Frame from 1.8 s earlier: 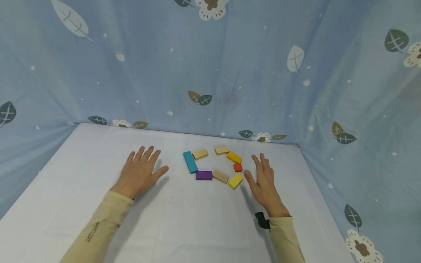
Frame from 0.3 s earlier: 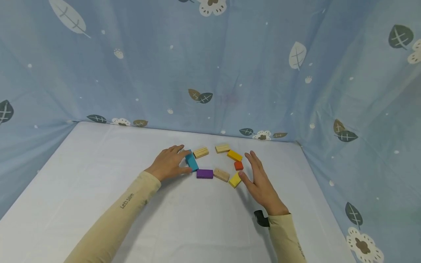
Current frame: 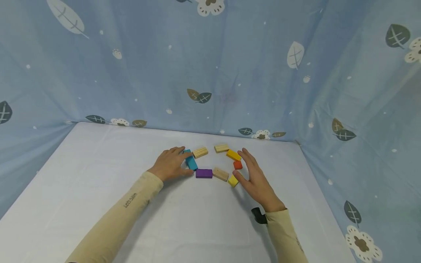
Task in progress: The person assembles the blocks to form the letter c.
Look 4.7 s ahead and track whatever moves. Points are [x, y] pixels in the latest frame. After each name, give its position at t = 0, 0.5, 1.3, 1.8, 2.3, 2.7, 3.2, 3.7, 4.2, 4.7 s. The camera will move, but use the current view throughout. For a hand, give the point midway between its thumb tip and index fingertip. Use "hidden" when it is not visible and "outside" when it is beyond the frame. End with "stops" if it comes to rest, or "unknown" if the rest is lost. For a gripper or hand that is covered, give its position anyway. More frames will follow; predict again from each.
long blue block: [191, 161] [191, 162] [180, 169] [167, 177] [153, 184] [152, 187] stops
purple block: [204, 174] [204, 174] [204, 174] [204, 174] [204, 174] [204, 177] [202, 177] [201, 177] [196, 177] [182, 173]
left hand: [191, 164] [192, 166] [178, 175] [166, 183] [151, 189] [150, 194] stops
right hand: [234, 163] [226, 164] [219, 165] [209, 166] [204, 168] [199, 174] [198, 179] [196, 180] [192, 179] [179, 175]

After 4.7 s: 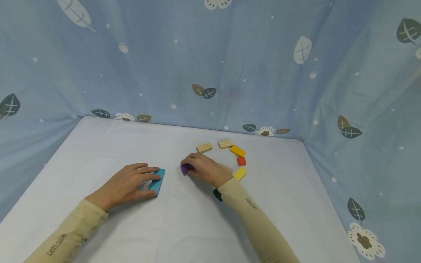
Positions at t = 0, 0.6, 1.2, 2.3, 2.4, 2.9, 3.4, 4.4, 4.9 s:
purple block: [187, 168] [175, 164] [168, 164] [168, 163] [168, 163] [168, 163] [168, 164] [172, 161] [172, 161]
left hand: [155, 187] [154, 188] [154, 188] [154, 187] [155, 187] [155, 187] [154, 186] [159, 175] [161, 174]
right hand: [183, 170] [170, 165] [163, 165] [163, 164] [163, 164] [164, 164] [164, 164] [188, 163] [208, 163]

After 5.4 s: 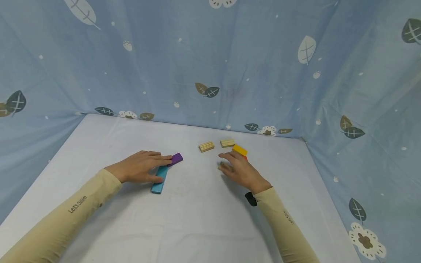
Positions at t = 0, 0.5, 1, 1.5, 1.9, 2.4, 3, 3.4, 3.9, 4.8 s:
plain wooden block: [225, 167] [225, 168] [225, 168] [224, 168] [225, 168] [224, 168] [223, 168] [218, 168] [211, 168] [186, 182]
right hand: [218, 164] [219, 167] [221, 169] [222, 169] [222, 169] [221, 170] [220, 170] [213, 169] [206, 169] [181, 185]

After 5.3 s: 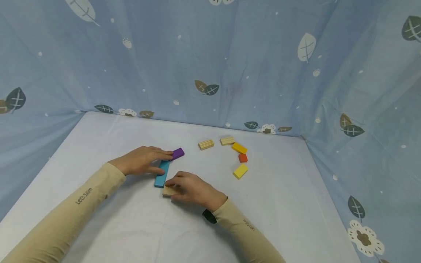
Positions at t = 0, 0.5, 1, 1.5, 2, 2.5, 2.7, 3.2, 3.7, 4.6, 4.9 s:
right hand: [166, 194] [164, 196] [162, 198] [165, 201] [163, 201] [163, 200] [167, 193] [182, 178] [194, 163] [204, 146] [200, 145]

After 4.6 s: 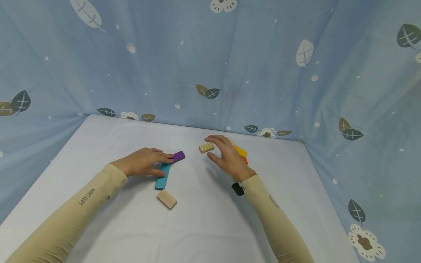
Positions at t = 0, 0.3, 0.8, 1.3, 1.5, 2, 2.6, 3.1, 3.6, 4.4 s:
striped wooden block: [207, 148] [207, 148] [207, 148] [205, 148] [204, 148] [203, 149] [201, 150] [194, 153] stops
right hand: [204, 149] [201, 147] [199, 146] [200, 148] [201, 149] [201, 150] [198, 151] [191, 153] [189, 156] [188, 156]

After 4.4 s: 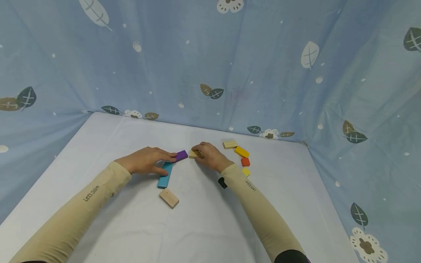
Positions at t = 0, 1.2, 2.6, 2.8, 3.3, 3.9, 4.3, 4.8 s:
right hand: [191, 155] [192, 155] [204, 139] [213, 134] [222, 140] [225, 146] [224, 146] [221, 144]

